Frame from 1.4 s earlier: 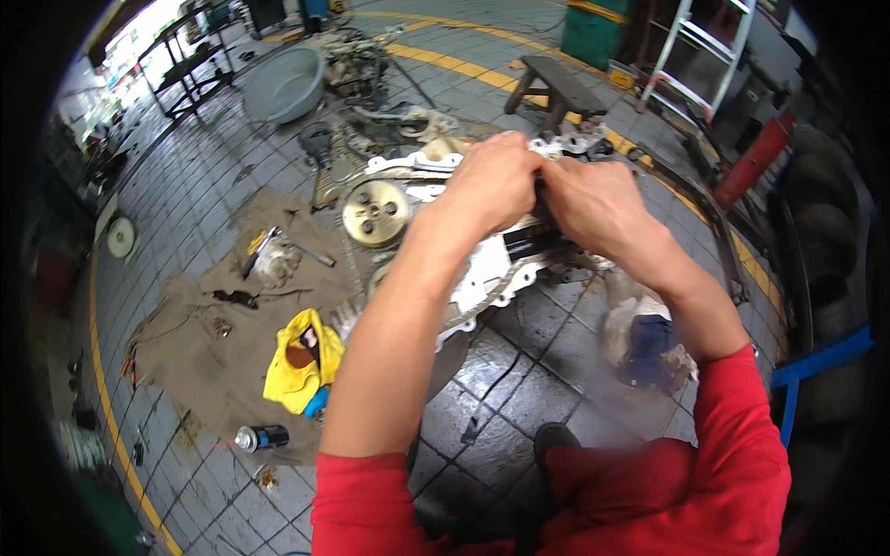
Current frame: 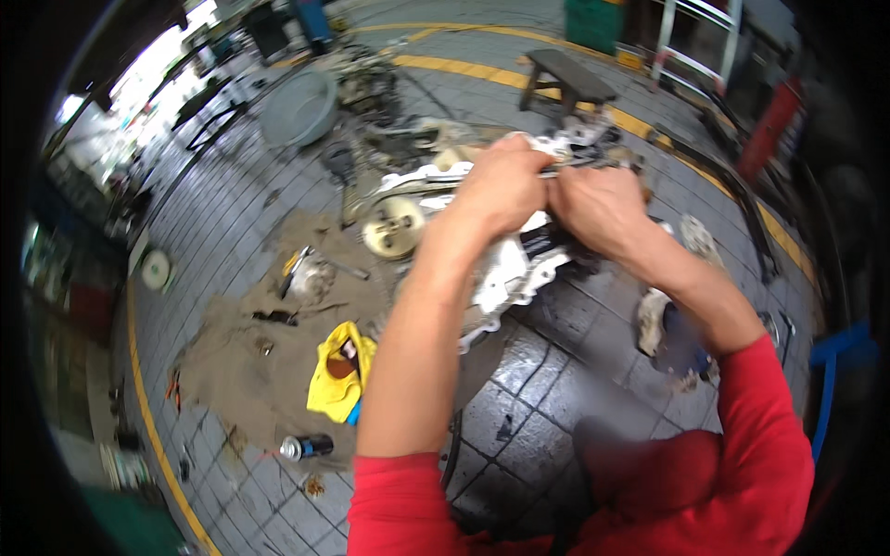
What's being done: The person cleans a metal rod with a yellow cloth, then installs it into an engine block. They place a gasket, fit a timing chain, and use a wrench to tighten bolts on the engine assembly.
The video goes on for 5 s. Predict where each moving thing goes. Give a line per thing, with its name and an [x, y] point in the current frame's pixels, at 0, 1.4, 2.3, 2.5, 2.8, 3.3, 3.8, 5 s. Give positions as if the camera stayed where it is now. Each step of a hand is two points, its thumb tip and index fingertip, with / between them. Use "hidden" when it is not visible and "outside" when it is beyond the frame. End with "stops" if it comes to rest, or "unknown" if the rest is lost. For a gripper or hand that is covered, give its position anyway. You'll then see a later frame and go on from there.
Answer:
long dark timing chain guide rail: [548, 174] [526, 180] [530, 204] [534, 205] [527, 202] [521, 192] [519, 197] [558, 196]
small metal bolt: hidden hidden [539, 205] [542, 204] hidden hidden hidden [545, 225]
left hand: [529, 173]/[547, 162] [494, 190]/[509, 177] [499, 217]/[517, 192] [499, 220]/[516, 193] [496, 219]/[512, 192] [489, 218]/[512, 186] [493, 216]/[516, 186] [522, 209]/[550, 177]
right hand: [559, 188]/[574, 197] [536, 213]/[542, 209] [542, 227]/[543, 211] [544, 224]/[548, 210] [537, 226]/[546, 216] [528, 224]/[540, 211] [520, 234]/[528, 216] [554, 216]/[564, 206]

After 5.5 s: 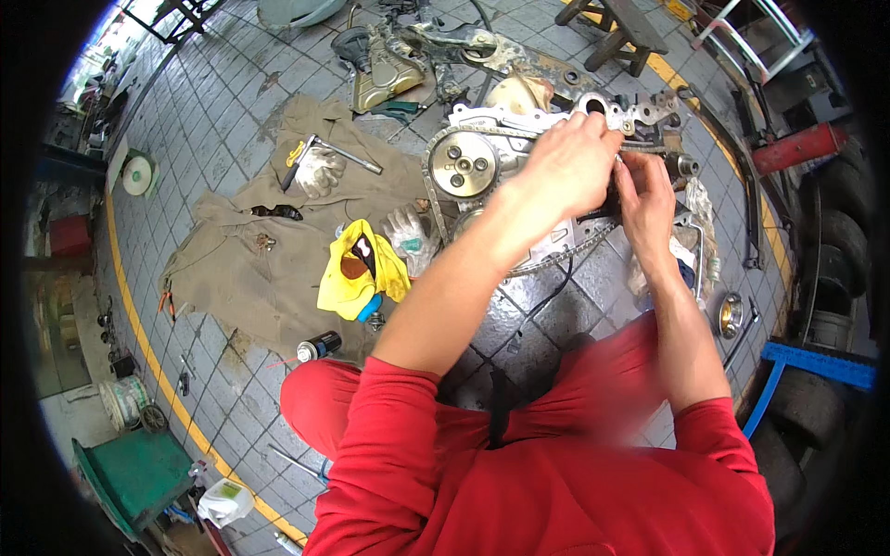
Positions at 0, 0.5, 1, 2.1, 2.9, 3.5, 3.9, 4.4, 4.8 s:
long dark timing chain guide rail: [626, 147] [605, 141] [567, 134] [539, 140] [579, 140] hidden hidden hidden hidden
small metal bolt: [619, 158] [621, 154] [624, 150] [583, 158] hidden hidden hidden hidden hidden
small metal bolt: hidden hidden hidden hidden [263, 248] [263, 248] [263, 248] [271, 238] [302, 222]
left hand: [593, 159]/[606, 140] [569, 145]/[571, 131] [525, 135]/[530, 117] [492, 130]/[512, 117] [537, 137]/[548, 127] [597, 142]/[603, 108] [654, 152]/[645, 84] [655, 152]/[648, 88] [631, 141]/[621, 81]
right hand: [619, 165]/[627, 160] [619, 152]/[629, 152] [623, 152]/[630, 148] [568, 164]/[580, 124] [417, 338]/[409, 327] [297, 265]/[294, 251] [283, 258]/[276, 247] [282, 249]/[283, 244] [324, 288]/[325, 283]

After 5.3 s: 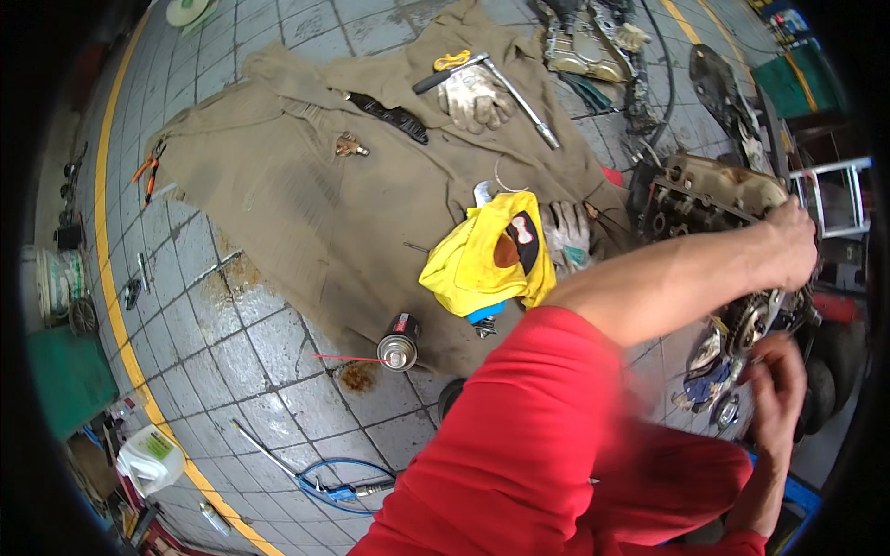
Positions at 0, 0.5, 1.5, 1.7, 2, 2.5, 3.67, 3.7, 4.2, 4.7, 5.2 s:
small metal bolt: [678, 206] [810, 280] [789, 265] hidden hidden hidden hidden hidden hidden hidden hidden
left hand: [786, 273]/[788, 256] [786, 235]/[786, 229] [782, 229]/[787, 232] [786, 235]/[788, 234] [785, 234]/[788, 233] [783, 233]/[786, 235] [783, 232]/[787, 234] [783, 234]/[787, 235] [781, 234]/[786, 235] [778, 232]/[784, 232] [775, 227]/[785, 232]
right hand: [755, 368]/[757, 354] [804, 284]/[806, 273] [774, 259]/[779, 265] [774, 251]/[779, 262] [775, 259]/[781, 265] [777, 262]/[779, 266] [780, 259]/[776, 269] [782, 260]/[778, 270] [777, 259]/[775, 270] [776, 263]/[773, 270] [772, 251]/[773, 262]

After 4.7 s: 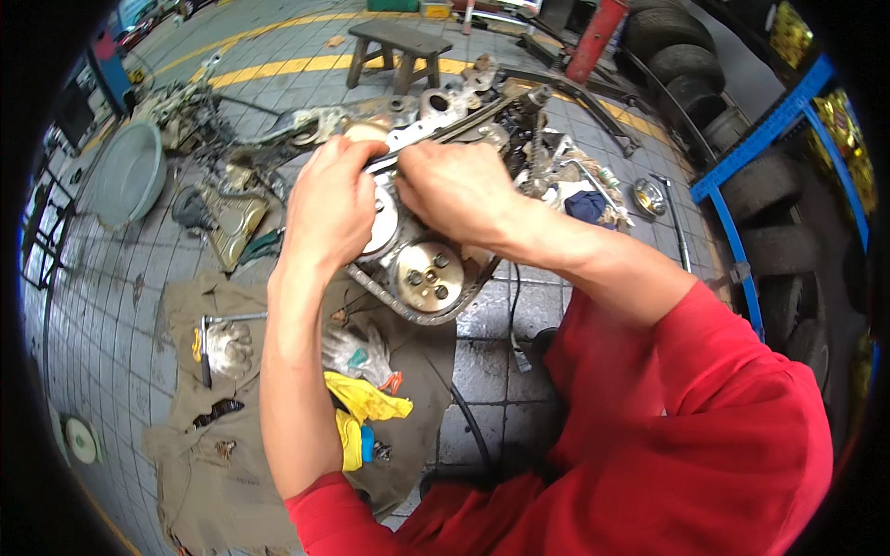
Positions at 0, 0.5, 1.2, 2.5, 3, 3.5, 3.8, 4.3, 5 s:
long dark timing chain guide rail: [396, 158] [391, 162] [385, 161] [391, 162] [391, 165] [390, 158] [404, 147] [410, 144] [412, 148]
left hand: [360, 172]/[376, 150] [352, 177]/[374, 150] [350, 178]/[371, 151] [359, 177]/[375, 151] [358, 177]/[374, 151] [367, 166]/[381, 145] [370, 161]/[381, 138] [384, 155]/[389, 137] [382, 159]/[388, 139]
right hand: [406, 174]/[424, 172] [388, 179]/[413, 171] [390, 176]/[412, 172] [407, 182]/[414, 172] [407, 180]/[412, 173] [416, 175]/[413, 168] [412, 166]/[411, 158] stops

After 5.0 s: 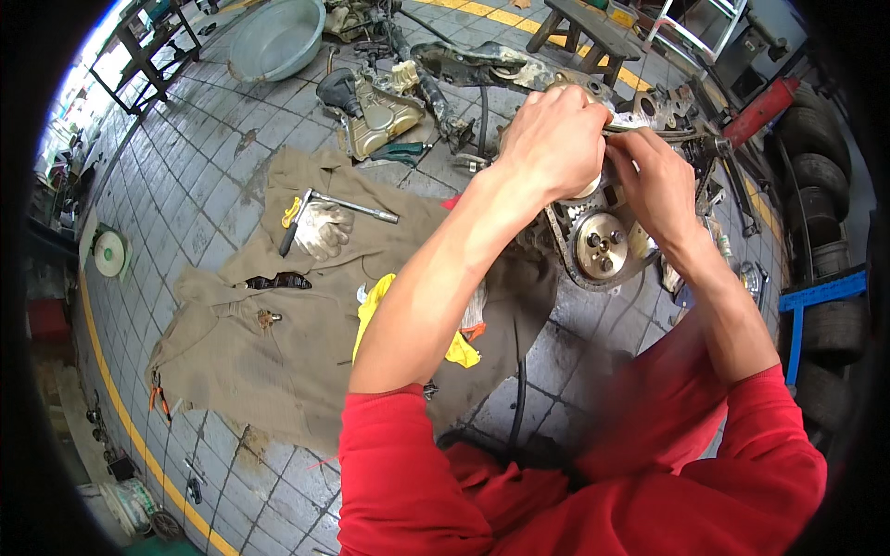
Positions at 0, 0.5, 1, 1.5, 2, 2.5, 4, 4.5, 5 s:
long dark timing chain guide rail: [619, 133] [614, 134] [609, 135] [606, 135] [633, 140] [623, 133] [640, 142] [649, 142] [653, 138]
left hand: [593, 128]/[599, 115] [590, 128]/[599, 116] [587, 129]/[596, 112] [577, 128]/[593, 116] [568, 134]/[585, 119] [572, 129]/[586, 115] [601, 139]/[599, 124] [607, 137]/[603, 131] [603, 148]/[607, 133]
right hand: [615, 151]/[615, 143] [614, 151]/[616, 143] [609, 151]/[614, 145] [603, 153]/[611, 145] [672, 150]/[671, 148] [668, 146]/[671, 145] [681, 150]/[687, 148] [689, 146]/[692, 142] [692, 140]/[694, 137]

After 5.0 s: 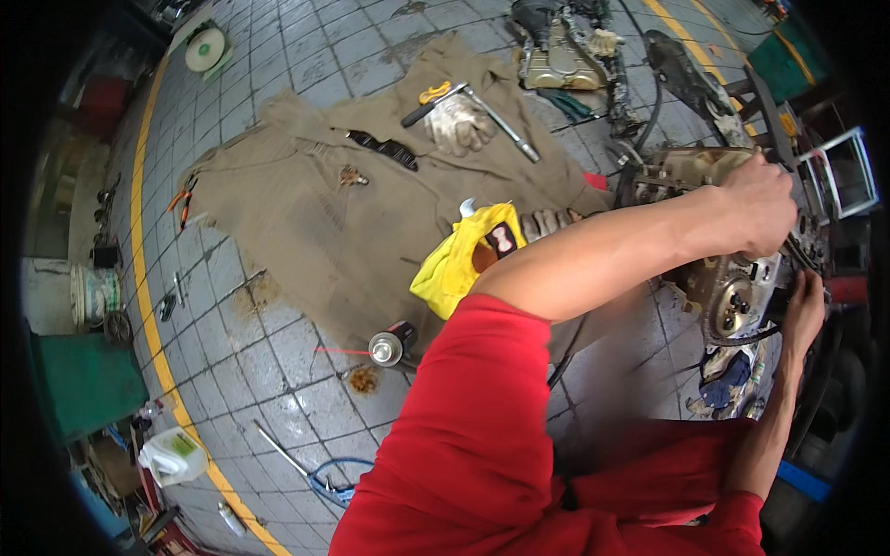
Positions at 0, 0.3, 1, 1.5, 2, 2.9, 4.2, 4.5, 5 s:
left hand: [761, 230]/[767, 220] [759, 237]/[767, 225] [755, 241]/[765, 228] [759, 230]/[762, 222] [764, 211]/[774, 206] [761, 204]/[769, 198] stops
right hand: [806, 273]/[807, 272] [806, 274]/[808, 270] [806, 273]/[807, 270] [803, 281]/[805, 279] [792, 275]/[796, 273] [794, 268]/[795, 271] stops

